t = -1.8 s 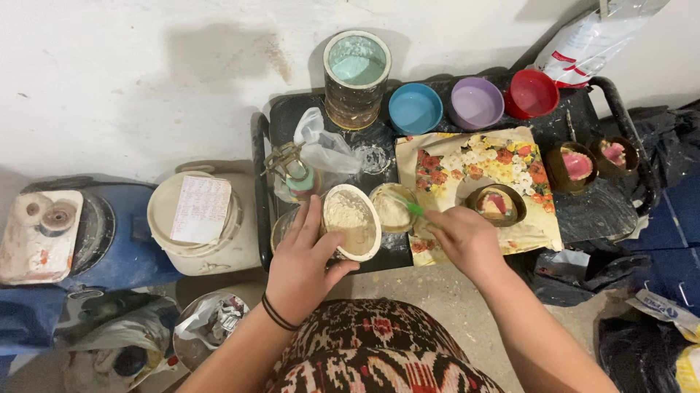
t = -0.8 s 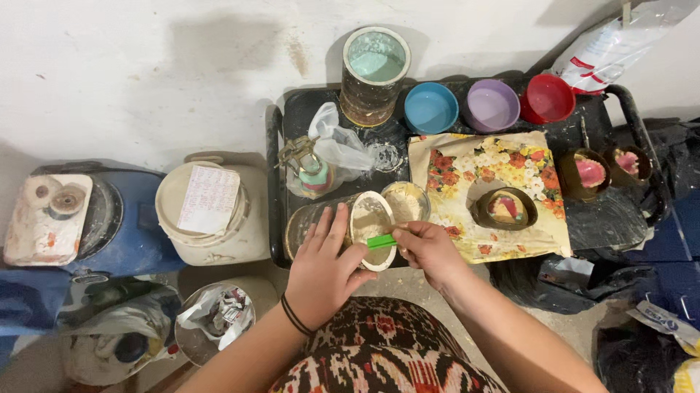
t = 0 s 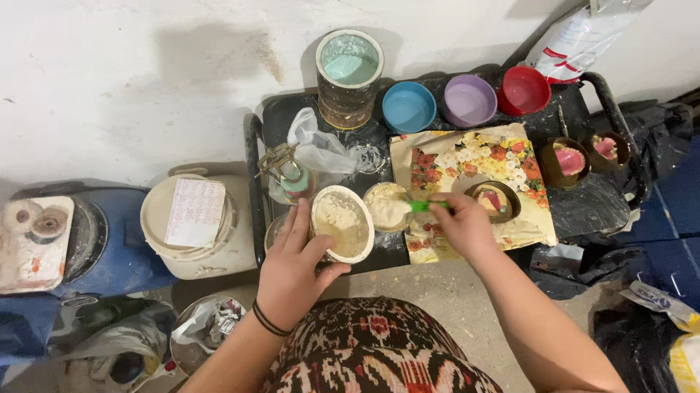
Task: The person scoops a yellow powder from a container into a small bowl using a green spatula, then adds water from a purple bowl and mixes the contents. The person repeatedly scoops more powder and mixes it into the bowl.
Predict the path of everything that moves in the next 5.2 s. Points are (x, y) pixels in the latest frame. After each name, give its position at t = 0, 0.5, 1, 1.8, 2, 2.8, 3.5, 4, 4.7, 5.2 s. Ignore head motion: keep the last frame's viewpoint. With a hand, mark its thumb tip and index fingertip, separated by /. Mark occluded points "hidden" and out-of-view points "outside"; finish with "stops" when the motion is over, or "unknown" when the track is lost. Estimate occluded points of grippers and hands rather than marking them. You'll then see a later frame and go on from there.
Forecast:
worn cylindrical container of yellow powder: (331, 226) (306, 234) (251, 55) (275, 84) stops
green-handled spatula: (416, 206) (422, 204) (417, 214) (410, 232) stops
purple bowl: (469, 100) (469, 100) (469, 100) (469, 100) (471, 99) (460, 194) (441, 208) (440, 204) (439, 201) (469, 153)
left hand: (348, 269)/(327, 249) (309, 282)/(286, 265) (253, 84)/(224, 72) (287, 119)/(269, 92) (334, 186)/(331, 158) (375, 196)/(383, 186) (372, 201)/(379, 190) stops
right hand: (432, 207)/(428, 202) (429, 206)/(426, 200) (417, 202)/(417, 206) (448, 138)/(462, 122) (455, 125)/(465, 116) (456, 231)/(471, 219) (438, 243)/(451, 237) (439, 238)/(451, 234) (440, 235)/(452, 232) (463, 177)/(477, 184)

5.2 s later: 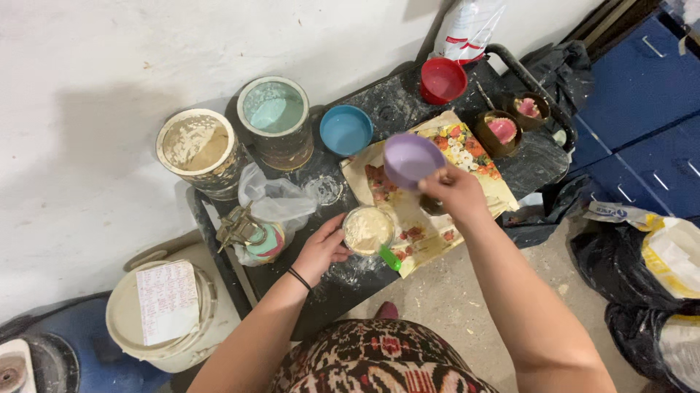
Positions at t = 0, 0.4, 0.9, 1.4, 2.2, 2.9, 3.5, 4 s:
green-handled spatula: (386, 254) (386, 254) (393, 252) (404, 233) (386, 241) (380, 233) (386, 251) (386, 251)
purple bowl: (413, 160) (394, 106) stops
left hand: (341, 230)/(343, 217) (341, 237)/(342, 220) (368, 264)/(354, 202) (370, 265)/(358, 208) (370, 265)/(357, 211) (369, 260)/(358, 218) (369, 270)/(348, 208) (346, 272)/(324, 229)
right hand: (417, 183)/(431, 184) (389, 127)/(397, 125) (386, 261)/(378, 234) (394, 241)/(393, 227) (372, 251)/(369, 240) (369, 244)/(363, 233) (403, 198)/(399, 187) (398, 132)/(406, 127)

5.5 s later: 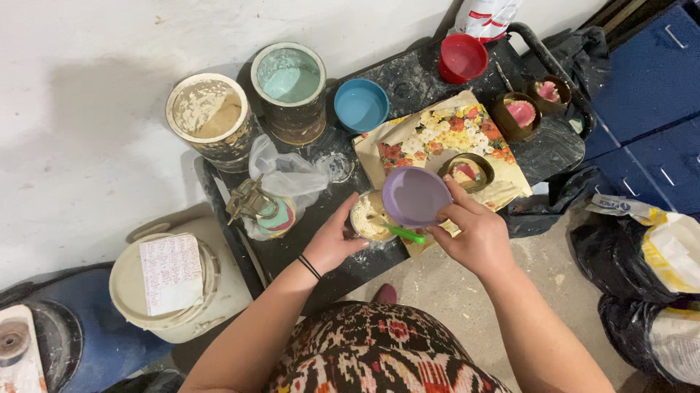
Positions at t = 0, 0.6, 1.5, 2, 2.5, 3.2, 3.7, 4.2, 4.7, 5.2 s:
green-handled spatula: (400, 231) (400, 231) (400, 231) (403, 234) (408, 232) (400, 220) (406, 221) (409, 215) (408, 212) (408, 210)
purple bowl: (417, 198) (418, 195) (416, 84) stops
left hand: (368, 243)/(355, 195) (367, 242)/(354, 195) (377, 245)/(352, 191) (384, 248)/(367, 189) (383, 246)/(366, 190) stops
right hand: (433, 227)/(440, 220) (435, 223)/(442, 217) (415, 109)/(423, 106) (394, 238)/(386, 226) (396, 242)/(391, 230) (389, 232)/(385, 221) (394, 231)/(391, 220) (395, 226)/(391, 217) (396, 222)/(393, 212) (396, 221)/(391, 209)

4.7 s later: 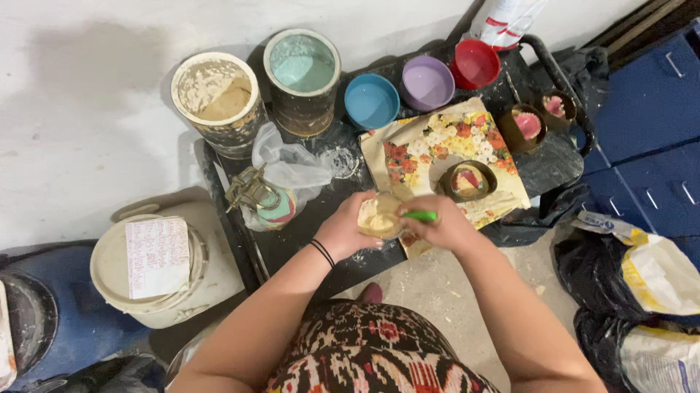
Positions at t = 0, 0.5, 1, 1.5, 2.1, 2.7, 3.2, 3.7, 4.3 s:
green-handled spatula: (412, 215) (412, 212) (408, 207) (406, 210) (412, 212) (417, 216) (412, 210) (408, 196) (403, 177)
left hand: (383, 240)/(372, 195) (384, 242)/(371, 192) (384, 242)/(372, 198) (383, 243)/(371, 196) (383, 241)/(371, 193) (384, 243)/(371, 191) (378, 245)/(360, 188) (355, 181)/(386, 181) (368, 181)/(382, 173)
right hand: (400, 224)/(397, 213) (399, 223)/(396, 210) (395, 221)/(393, 211) (395, 219)/(392, 206) (400, 223)/(396, 212) (402, 227)/(401, 220) (432, 197)/(417, 196) (400, 201)/(399, 197) (437, 175)/(424, 167)

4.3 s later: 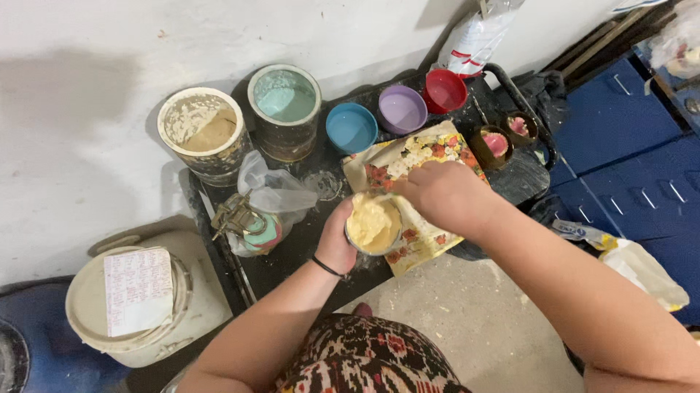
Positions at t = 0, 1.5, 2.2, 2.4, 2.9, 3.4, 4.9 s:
green-handled spatula: (385, 196) hidden hidden hidden (386, 207) hidden (393, 214)
left hand: (352, 201)/(365, 193) (338, 197)/(358, 190) (339, 193)/(359, 187) (338, 194)/(360, 189) (344, 195)/(365, 190) (341, 195)/(362, 190) (356, 198)/(375, 198)
right hand: (416, 193)/(404, 186) (409, 220)/(417, 223) (401, 222)/(414, 225) (402, 214)/(413, 218) (402, 207)/(411, 209) (407, 211)/(411, 220) (408, 215)/(420, 220)

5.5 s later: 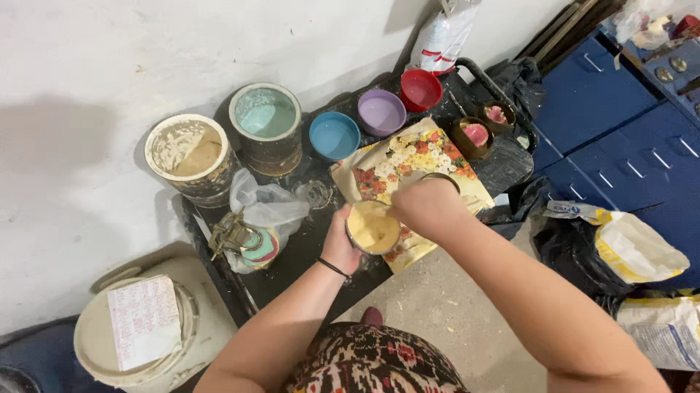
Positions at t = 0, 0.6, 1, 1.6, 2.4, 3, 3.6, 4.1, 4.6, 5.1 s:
green-handled spatula: (385, 215) (388, 213) (404, 217) (429, 221) (436, 183) (435, 180) (409, 184) (404, 203) (402, 184) hidden
small clear mixing bowl: (373, 227) (370, 226) (371, 224) (395, 221) (400, 194) (394, 197) (415, 206) (391, 195) stops
left hand: (347, 204)/(366, 204) (344, 202)/(364, 201) (349, 203)/(365, 200) (367, 209)/(385, 201) (371, 179)/(389, 173) (364, 175)/(389, 175) (395, 189)/(403, 181) (372, 183)/(370, 171) (359, 186)/(373, 177) (365, 182)/(378, 176)
right hand: (403, 220)/(410, 218) (402, 225)/(410, 227) (410, 221)/(419, 232) (441, 218)/(444, 211) (463, 190)/(455, 182) (459, 185)/(449, 175) (436, 167)/(413, 165) (420, 201)/(430, 202) (421, 188)/(430, 194) (422, 189)/(427, 189)

